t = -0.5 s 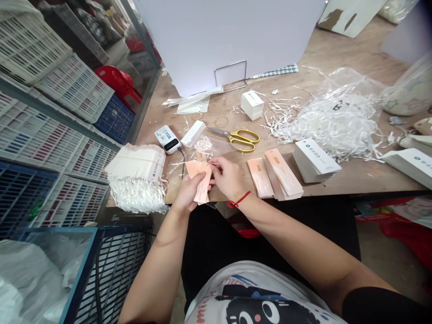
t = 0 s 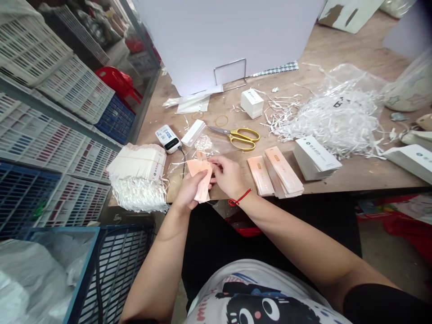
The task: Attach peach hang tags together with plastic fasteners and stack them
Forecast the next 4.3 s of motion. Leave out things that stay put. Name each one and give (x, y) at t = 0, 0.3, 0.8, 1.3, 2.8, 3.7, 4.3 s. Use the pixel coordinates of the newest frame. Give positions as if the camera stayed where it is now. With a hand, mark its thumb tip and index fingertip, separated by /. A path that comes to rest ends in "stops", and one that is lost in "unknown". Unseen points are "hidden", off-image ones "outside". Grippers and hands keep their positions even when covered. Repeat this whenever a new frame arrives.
bunch of peach hang tags: (201, 179) (201, 178) (200, 179) (200, 178) (198, 188) stops
left hand: (209, 171)/(210, 168) (209, 170)/(211, 167) (206, 169)/(211, 167) (205, 168)/(210, 168) (205, 176)/(210, 168) (201, 171)/(211, 167) (200, 171)/(205, 168)
right hand: (214, 165)/(206, 161) (217, 164)/(209, 160) (217, 166)/(213, 157) (212, 166)/(213, 154) (207, 202)/(196, 170) (218, 212)/(199, 170) (209, 204)/(191, 168)

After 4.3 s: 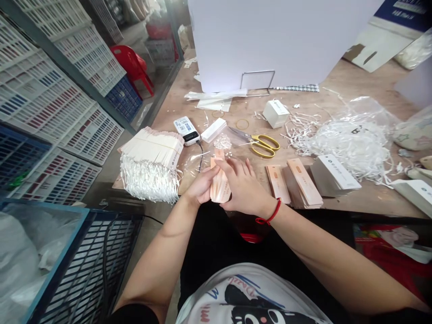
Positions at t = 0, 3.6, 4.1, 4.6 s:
bunch of peach hang tags: (219, 182) (215, 183) (213, 190) (212, 179)
left hand: (222, 167)/(227, 165) (221, 162)/(231, 164) (221, 161)/(228, 154) (220, 165)/(225, 167)
right hand: (225, 201)/(216, 162) (210, 201)/(214, 160) (213, 200)/(195, 162) (211, 187)/(213, 154)

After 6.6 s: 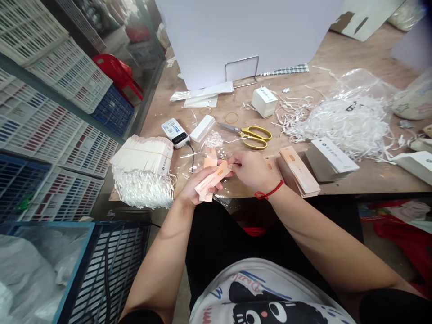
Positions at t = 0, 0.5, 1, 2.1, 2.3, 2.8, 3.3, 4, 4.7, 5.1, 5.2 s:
set of peach hang tags: (213, 179) (212, 178) (211, 177) (211, 177) (210, 175) (211, 174) (222, 178) (270, 179) (271, 173) stops
left hand: (217, 169)/(224, 162) (217, 168)/(223, 161) (215, 167)/(220, 159) (216, 166)/(219, 160) (211, 165)/(219, 159) (212, 165)/(220, 170) (215, 164)/(218, 164) (213, 163)/(216, 165) (214, 167)/(223, 162) stops
right hand: (235, 165)/(228, 168) (234, 164)/(227, 167) (229, 174)/(221, 164) (228, 173)/(220, 166) (223, 176)/(223, 157) (202, 195)/(217, 152) (222, 195)/(215, 153) (275, 190)/(250, 160) (212, 203)/(202, 159) (215, 196)/(207, 157) (212, 198)/(207, 162)

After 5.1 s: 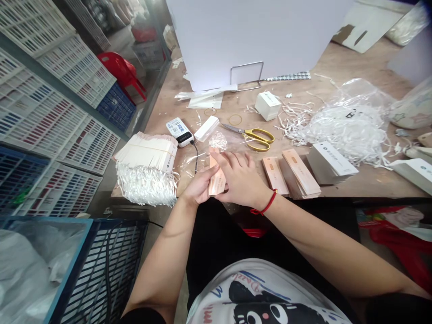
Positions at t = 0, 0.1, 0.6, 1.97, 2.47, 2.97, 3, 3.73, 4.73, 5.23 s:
bunch of peach hang tags: (217, 178) (216, 180) (218, 176) (210, 179) (208, 171) (208, 177) (209, 180) (209, 179) (212, 177) (213, 178)
left hand: (220, 167)/(226, 162) (221, 167)/(226, 163) (222, 167)/(228, 166) (216, 164)/(224, 154) (211, 163)/(222, 164) (215, 164)/(220, 175) (215, 164)/(219, 176) (212, 162)/(223, 170) (218, 162)/(227, 170) (221, 163)/(226, 159)
right hand: (218, 194)/(213, 156) (216, 196)/(213, 160) (218, 178)/(224, 154) (221, 171)/(205, 159) unknown

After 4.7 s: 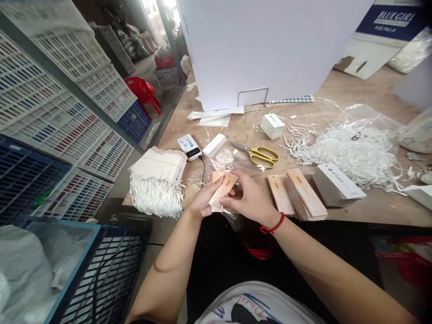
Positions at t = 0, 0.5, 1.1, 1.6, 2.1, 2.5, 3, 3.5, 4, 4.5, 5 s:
set of peach hang tags: (223, 190) (225, 191) (224, 191) (225, 190) (225, 189) (224, 194) (256, 199) (279, 200) (279, 195) stops
left hand: (225, 178)/(233, 186) (227, 179)/(233, 175) (225, 178)/(230, 172) (228, 179)/(232, 173) (227, 178)/(232, 174) (227, 177)/(234, 181) (226, 178)/(237, 180) (225, 177)/(237, 179) (226, 177)/(237, 180) (225, 178)/(236, 179) (224, 179)/(233, 177)
right hand: (224, 199)/(230, 174) (241, 177)/(234, 179) (241, 180)/(236, 177) (241, 187)/(232, 179) (236, 187)/(239, 171) (219, 209)/(223, 170) (259, 212)/(239, 178) (279, 211)/(258, 190) (226, 227)/(227, 225) (227, 240)/(225, 244) (247, 196)/(241, 199)

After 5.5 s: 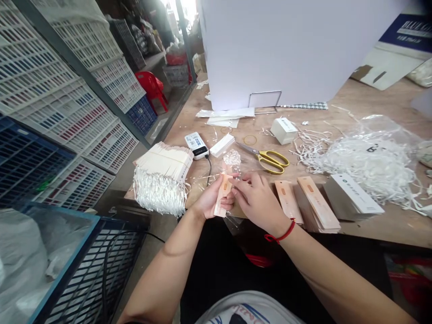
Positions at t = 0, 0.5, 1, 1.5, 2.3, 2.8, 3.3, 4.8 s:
bunch of peach hang tags: (223, 195) (224, 197) (223, 195) (223, 196) (223, 191) (223, 187) (219, 201) (290, 206)
left hand: (224, 174)/(239, 180) (229, 175)/(239, 174) (226, 173)/(238, 171) (225, 173)/(235, 192) unknown
right hand: (237, 191)/(229, 181) (232, 187)/(231, 182) (236, 187)/(229, 182) (230, 177)/(233, 171) unknown

